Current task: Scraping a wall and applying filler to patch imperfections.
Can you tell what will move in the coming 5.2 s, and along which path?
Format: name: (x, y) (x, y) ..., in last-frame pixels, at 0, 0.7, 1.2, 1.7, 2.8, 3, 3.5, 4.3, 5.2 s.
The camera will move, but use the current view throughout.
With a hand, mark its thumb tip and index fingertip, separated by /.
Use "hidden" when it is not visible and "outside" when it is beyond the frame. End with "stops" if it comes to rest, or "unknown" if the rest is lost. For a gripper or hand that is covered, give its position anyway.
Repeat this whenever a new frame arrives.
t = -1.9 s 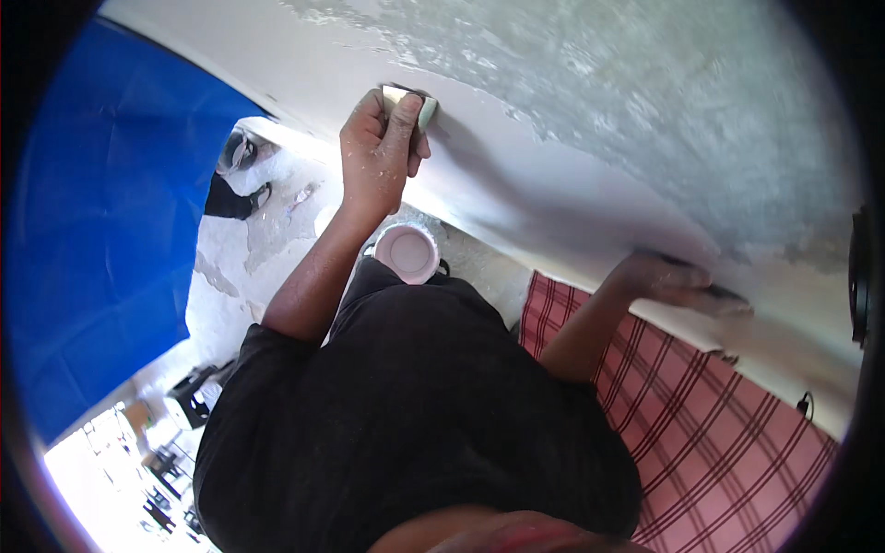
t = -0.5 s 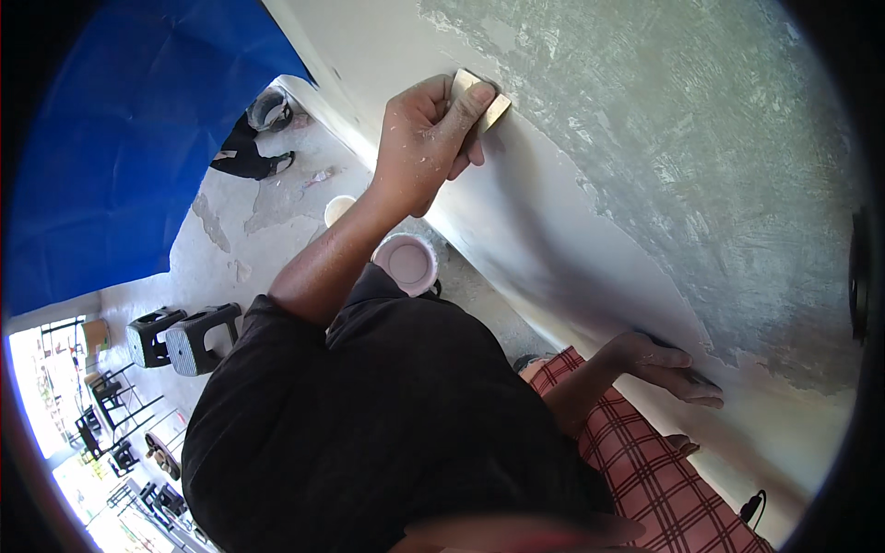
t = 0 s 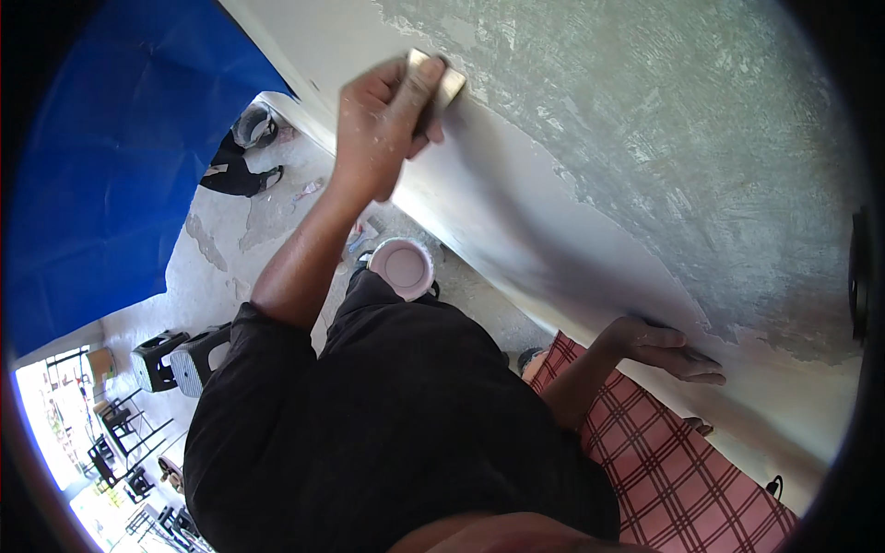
metal putty knife with wooden handle: (431, 100) (432, 117) (404, 174) (578, 83) (580, 38) (597, 46) (590, 33) (589, 27) (498, 279)
left hand: (435, 56)/(440, 97) (425, 84)/(436, 106) (400, 122)/(411, 133) unknown
right hand: (686, 339)/(723, 366) (622, 277)/(665, 312) (443, 153)/(412, 146) (563, 77)/(577, 94) (560, 31)/(586, 65) (575, 34)/(594, 70) (564, 20)/(586, 55) (565, 8)/(592, 49) (486, 280)/(493, 281)

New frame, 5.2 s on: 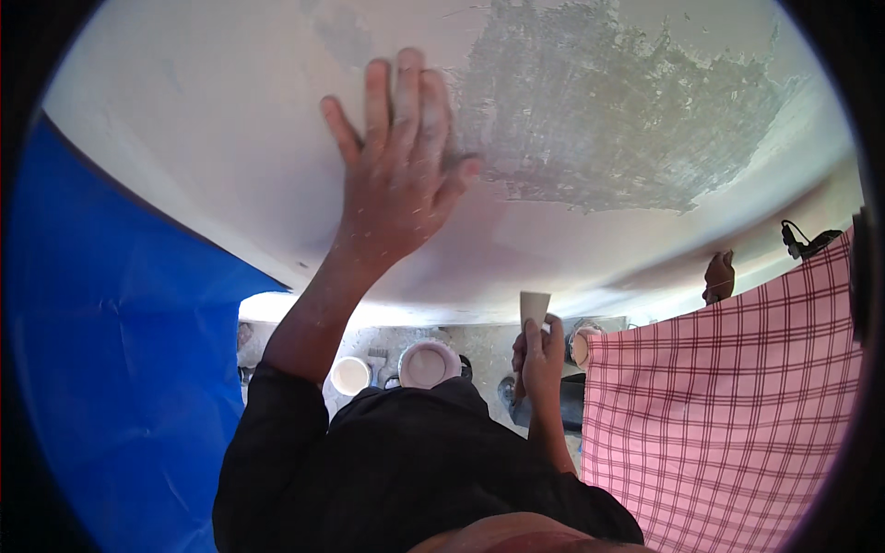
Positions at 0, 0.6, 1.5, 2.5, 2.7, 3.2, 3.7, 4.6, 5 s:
metal putty knife with wooden handle: (532, 318) (594, 268) (595, 270) (485, 293) (481, 296) (497, 289) (449, 300) (536, 228) (521, 224)
left hand: (474, 165)/(433, 81) (522, 188)/(468, 109) (523, 199)/(521, 146) (479, 257)/(499, 265) (468, 255)/(490, 260) (490, 232)/(526, 265) (430, 254)/(475, 251) (460, 253)/(484, 248) (498, 219)/(524, 232)
right hand: (527, 326)/(529, 322) (596, 274)/(596, 260) (587, 269)/(584, 273) (503, 331)/(486, 319) (520, 341)/(477, 305) (525, 341)/(501, 343) (478, 322)/(459, 323) (555, 261)/(556, 259) (548, 253)/(551, 246)

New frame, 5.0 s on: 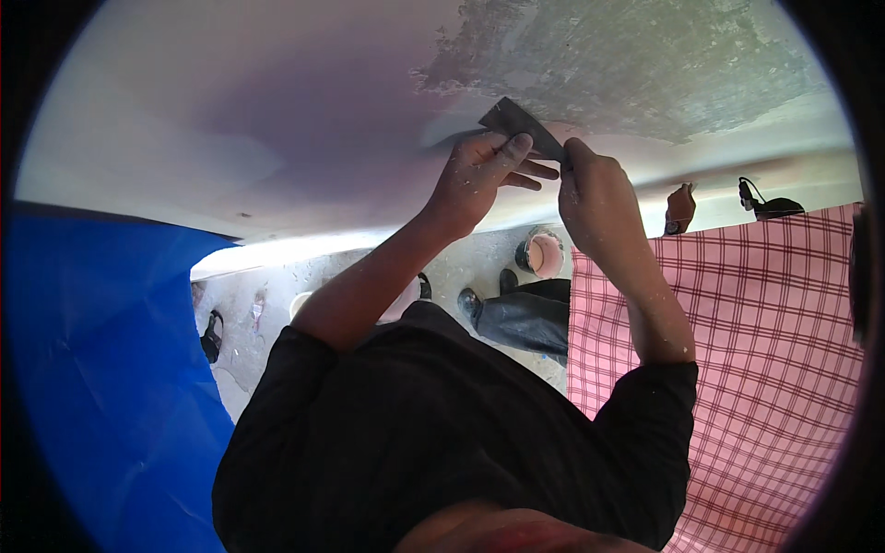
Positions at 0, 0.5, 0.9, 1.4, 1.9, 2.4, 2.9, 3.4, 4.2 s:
metal putty knife with wooden handle: (542, 141) (496, 144) (469, 193) (493, 180) (529, 158) (548, 154) (541, 151) (542, 146) (557, 144)
left hand: (522, 135)/(545, 149) (478, 145)/(487, 165) (466, 159)/(479, 177) (447, 122)/(448, 129) (532, 160)/(525, 159) (551, 135)/(553, 144) (541, 138)/(540, 151) (544, 133)/(548, 144) (566, 131)/(560, 153)
right hand: (570, 175)/(571, 167) (526, 183)/(527, 173) (474, 245)/(459, 233) (499, 212)/(486, 224) (533, 182)/(529, 188) (540, 179)/(536, 191) (560, 145)/(519, 167) (542, 150)/(520, 178) (556, 150)/(528, 161)

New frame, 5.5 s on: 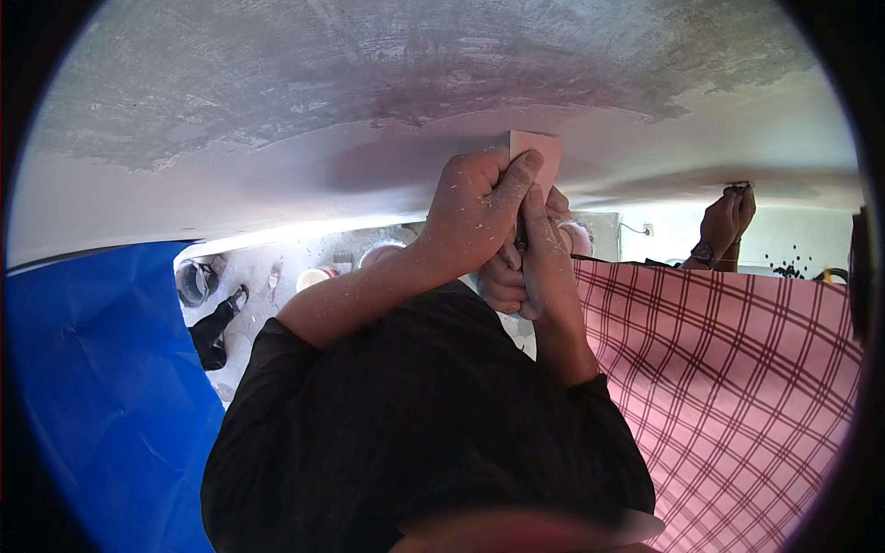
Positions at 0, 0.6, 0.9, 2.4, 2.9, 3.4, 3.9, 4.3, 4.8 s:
metal putty knife with wooden handle: (536, 177) (505, 180) (460, 178) (394, 194) (435, 188) (487, 176) (485, 172) (484, 170) (492, 173)
left hand: (538, 160)/(533, 197) (506, 160)/(504, 200) (455, 155)/(471, 191) (381, 171)/(417, 181) (426, 167)/(456, 178) (486, 154)/(505, 177) (484, 152)/(500, 174) (481, 151)/(499, 176) (493, 154)/(503, 175)
right hand: (540, 185)/(519, 255) (511, 187)/(499, 256) (469, 181)/(459, 257) (401, 201)/(431, 265) (442, 197)/(469, 263) (484, 187)/(495, 253) (470, 189)/(465, 231) (471, 188)/(465, 227) (478, 186)/(469, 220)

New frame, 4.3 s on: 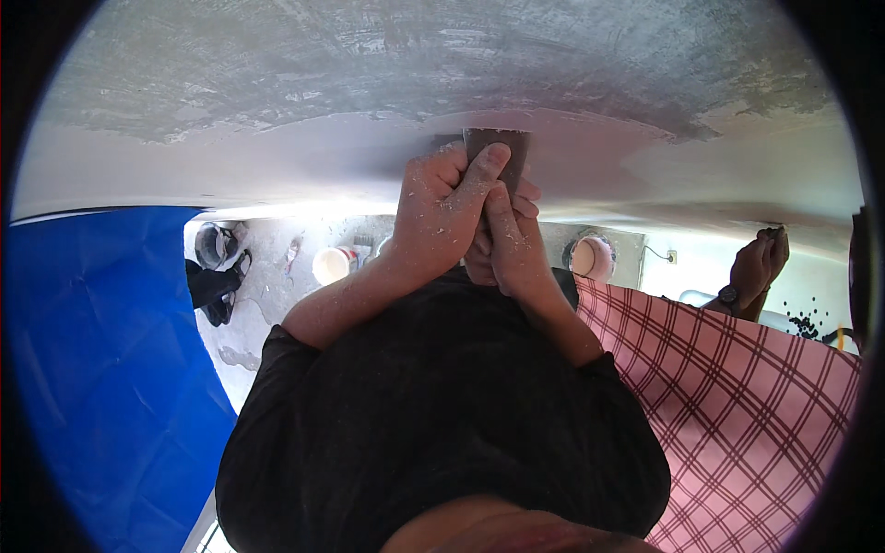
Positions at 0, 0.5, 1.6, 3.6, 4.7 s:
metal putty knife with wooden handle: (503, 170) (511, 174) (549, 139) (407, 235) (572, 181)
left hand: (499, 149)/(518, 178) (512, 154)/(522, 178) (557, 109)/(578, 140) (290, 151)/(318, 156) (322, 193)/(326, 195)
right hand: (488, 187)/(477, 226) (496, 186)/(483, 219) (528, 156)/(508, 187) (404, 239)/(419, 300) (586, 189)/(559, 249)

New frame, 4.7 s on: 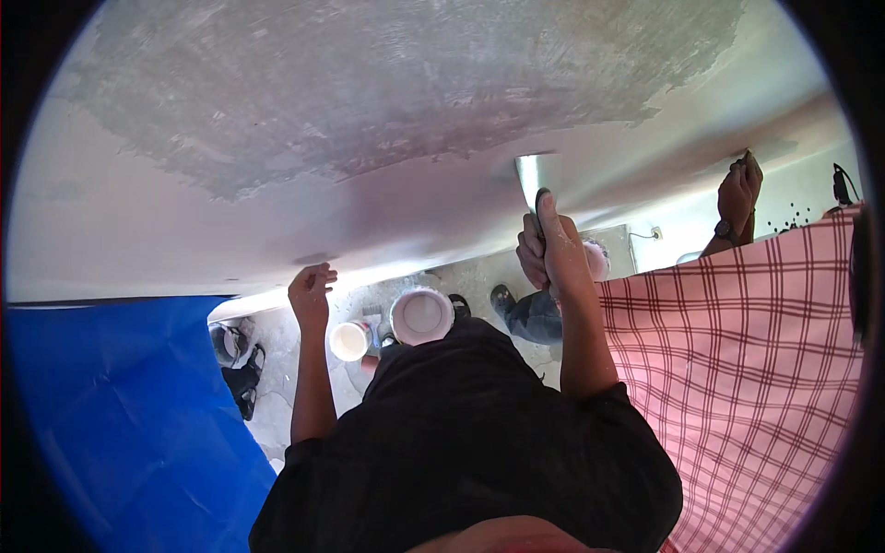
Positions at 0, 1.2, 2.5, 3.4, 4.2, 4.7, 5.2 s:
metal putty knife with wooden handle: (536, 191) (510, 208) (499, 272) (481, 207) (491, 201) (490, 207) (497, 194)
left hand: (325, 267)/(328, 268) (452, 243)/(458, 225) (475, 233)/(484, 233) (318, 154)/(297, 72) (321, 149)/(295, 94) (323, 146)/(312, 84) (337, 124)/(337, 57)
right hand: (549, 192)/(545, 249) (512, 208)/(512, 262) (501, 284)/(501, 309) (476, 202)/(473, 236) (484, 196)/(483, 227) (483, 195)/(480, 227) (491, 187)/(485, 222)

